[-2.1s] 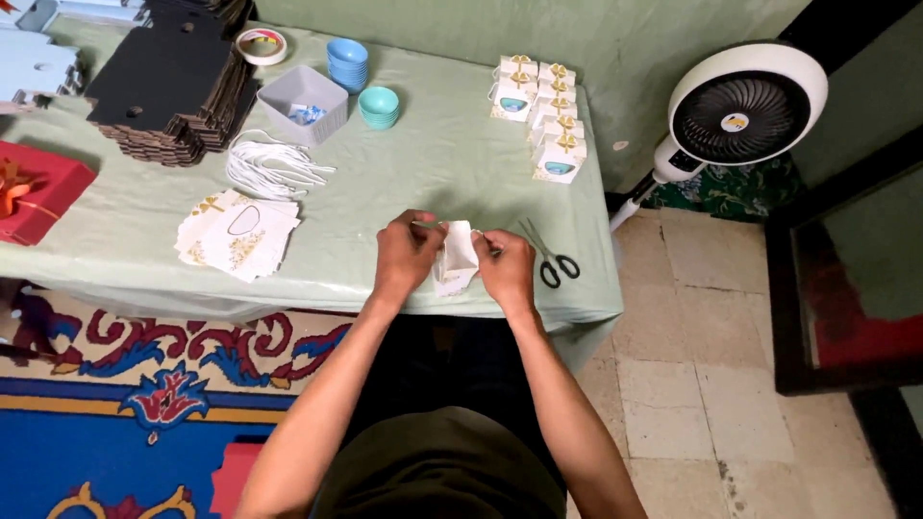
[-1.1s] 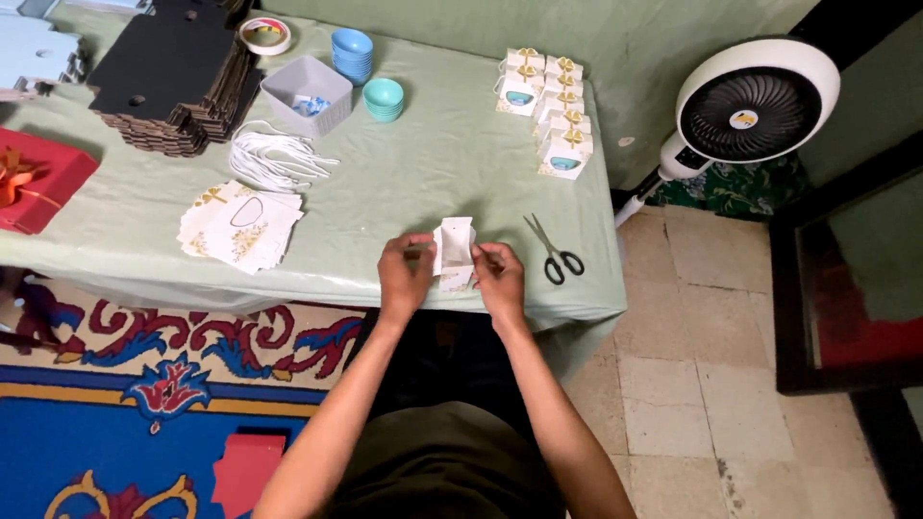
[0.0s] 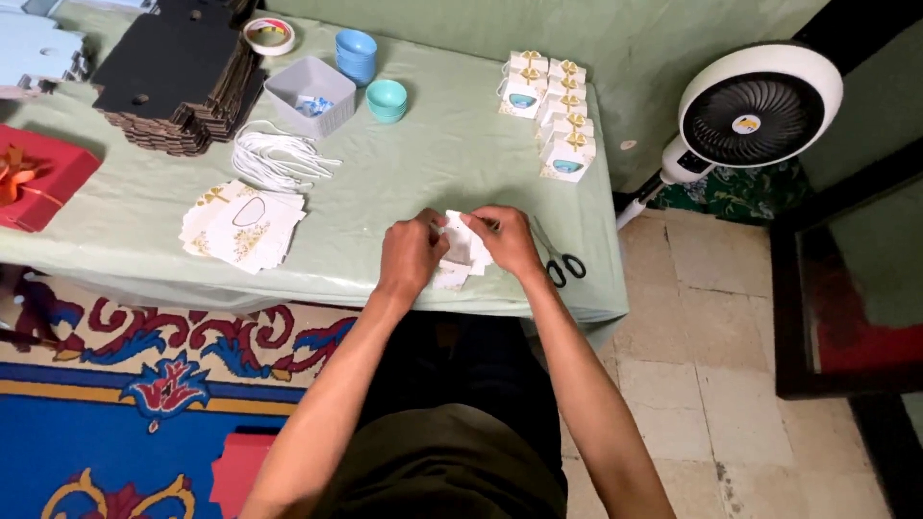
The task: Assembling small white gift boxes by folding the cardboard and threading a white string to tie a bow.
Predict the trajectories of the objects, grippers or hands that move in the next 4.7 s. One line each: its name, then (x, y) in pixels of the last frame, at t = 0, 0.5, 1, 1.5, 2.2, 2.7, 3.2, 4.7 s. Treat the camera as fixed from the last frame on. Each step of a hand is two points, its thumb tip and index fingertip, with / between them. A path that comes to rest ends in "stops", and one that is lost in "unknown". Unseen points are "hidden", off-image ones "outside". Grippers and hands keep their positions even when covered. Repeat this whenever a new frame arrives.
left hand: (443, 239)/(441, 231) (441, 222)/(418, 223) (422, 236)/(409, 236) (435, 247)/(421, 249) (429, 260)/(427, 259) (467, 279)/(466, 262) (455, 317)/(459, 280) (503, 296)/(480, 252)
right hand: (464, 217)/(463, 219) (479, 231)/(478, 217) (487, 249)/(490, 239) (474, 252)/(482, 249) (480, 272)/(488, 266) (479, 272)/(487, 267) (479, 267)/(486, 262) (500, 253)/(504, 248)

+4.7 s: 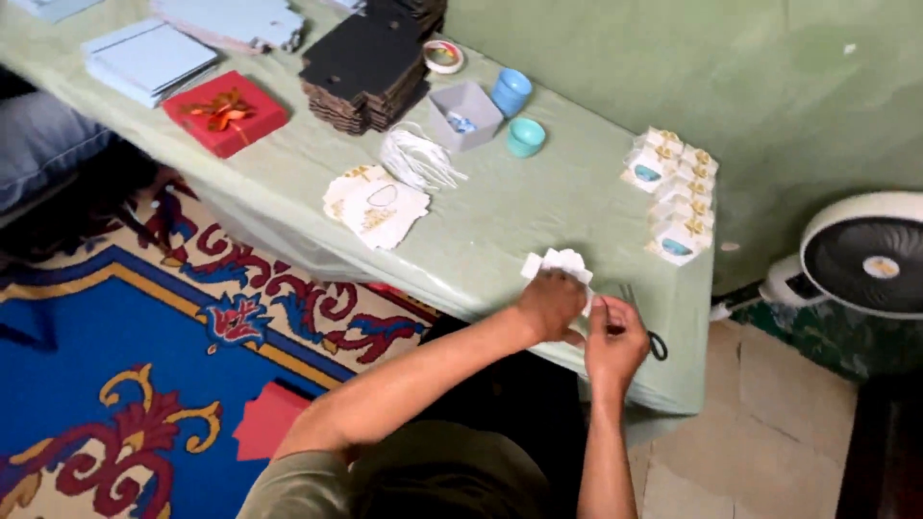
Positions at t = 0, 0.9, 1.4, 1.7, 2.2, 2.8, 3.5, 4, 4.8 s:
white cardboard gift box: (560, 274) (586, 292) (586, 292) (586, 292) (586, 292) (586, 292) (586, 292) (546, 257) (526, 249)
white string: hidden hidden hidden (409, 131) (470, 90) (534, 187) (529, 329) (586, 359) (602, 332)
left hand: (582, 344)/(572, 295) (373, 117)/(375, 122) (385, 131)/(384, 137) (398, 116)/(399, 121) (461, 74)/(448, 68) (514, 204)/(509, 190) (528, 293)/(507, 286) (600, 288)/(590, 264) (570, 273)/(559, 267)
right hand: (597, 302)/(602, 300) (421, 148)/(419, 142) (411, 150)/(405, 148) (412, 137)/(407, 135) (477, 95)/(488, 86) (541, 194)/(556, 189) (523, 298)/(527, 279) (626, 302)/(628, 294) (607, 302)/(612, 295)

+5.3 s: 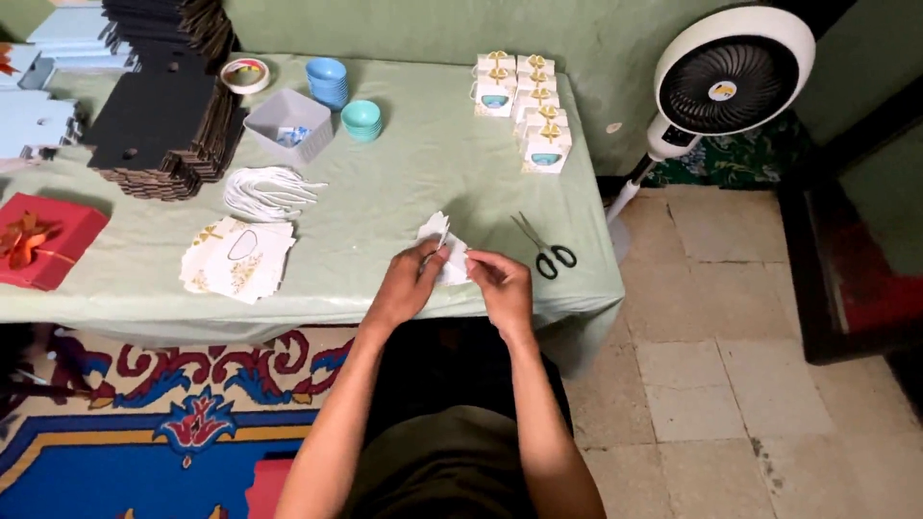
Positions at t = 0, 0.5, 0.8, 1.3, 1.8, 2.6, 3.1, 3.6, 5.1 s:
white string: (469, 254) (462, 255) (458, 255) (460, 258) (472, 270) (474, 278) (475, 282) (476, 284) (488, 297)
left hand: (445, 248)/(452, 255) (433, 252)/(442, 253) (440, 256)/(454, 246) (446, 258)/(458, 244) (455, 265)/(460, 249) (465, 269)/(463, 253) (468, 269)/(466, 251) (471, 270)/(468, 254) (466, 246)/(474, 244)
right hand: (466, 262)/(468, 252) (461, 259)/(462, 250) (459, 257)/(459, 249) (464, 262)/(459, 252) (466, 264)/(463, 254) (475, 262)/(485, 244) (474, 261)/(490, 248) (476, 262)/(491, 250) (481, 249)/(490, 242)

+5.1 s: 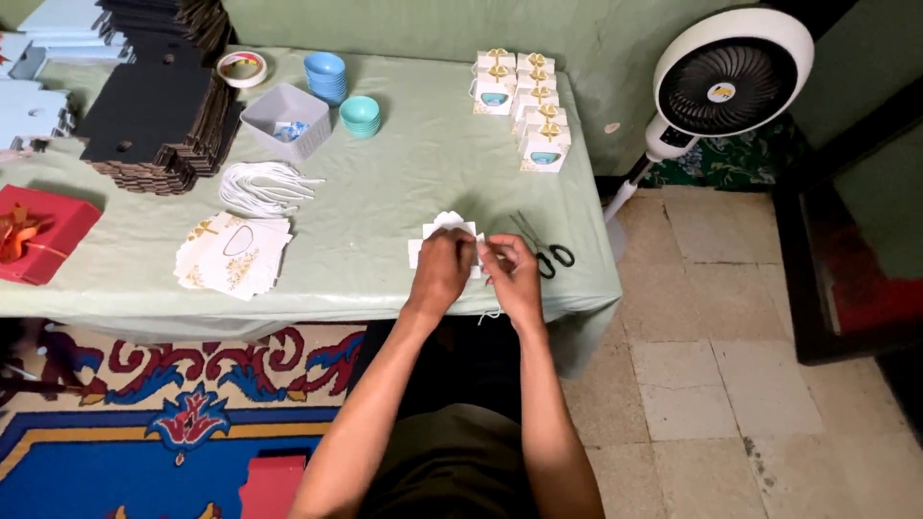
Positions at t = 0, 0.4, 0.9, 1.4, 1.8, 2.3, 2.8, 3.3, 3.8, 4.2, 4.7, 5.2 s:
white string: (486, 296) (473, 251) (462, 243) stops
left hand: (465, 244)/(473, 242) (448, 238)/(449, 228) (444, 234)/(444, 224) (459, 235)/(448, 229) (463, 241)/(459, 235) (464, 236)/(450, 225) (462, 234)/(451, 225) (460, 253)/(456, 228) (457, 236)/(446, 224) (461, 235)/(454, 229) (463, 240)/(463, 230) (459, 244)/(463, 234)
right hand: (480, 247)/(489, 240) (486, 248)/(489, 237) (463, 251)/(463, 243) (466, 253)/(465, 245) (468, 251)/(466, 242) (480, 252)/(478, 224) (468, 252)/(464, 230) (476, 239)/(478, 232) (474, 247)/(473, 236) (467, 258)/(466, 244) stops

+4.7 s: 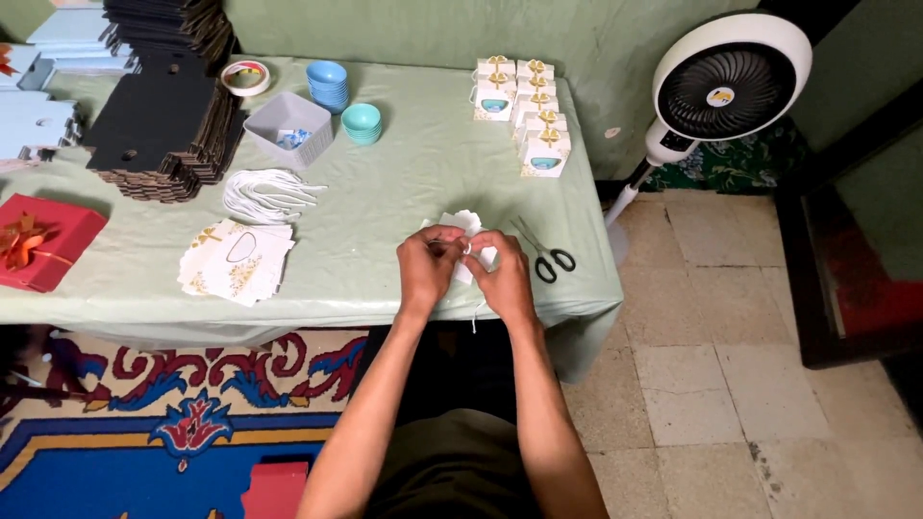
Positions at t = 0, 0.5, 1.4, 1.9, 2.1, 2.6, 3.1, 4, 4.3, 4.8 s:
right hand: (464, 262)/(471, 246) (465, 258)/(469, 247) (462, 255)/(471, 248) (460, 256)/(470, 249) (461, 256)/(468, 249) (463, 250)/(470, 246) (468, 254)/(469, 246) (469, 253)/(488, 235) (467, 259)/(482, 238) (473, 260)/(475, 245)

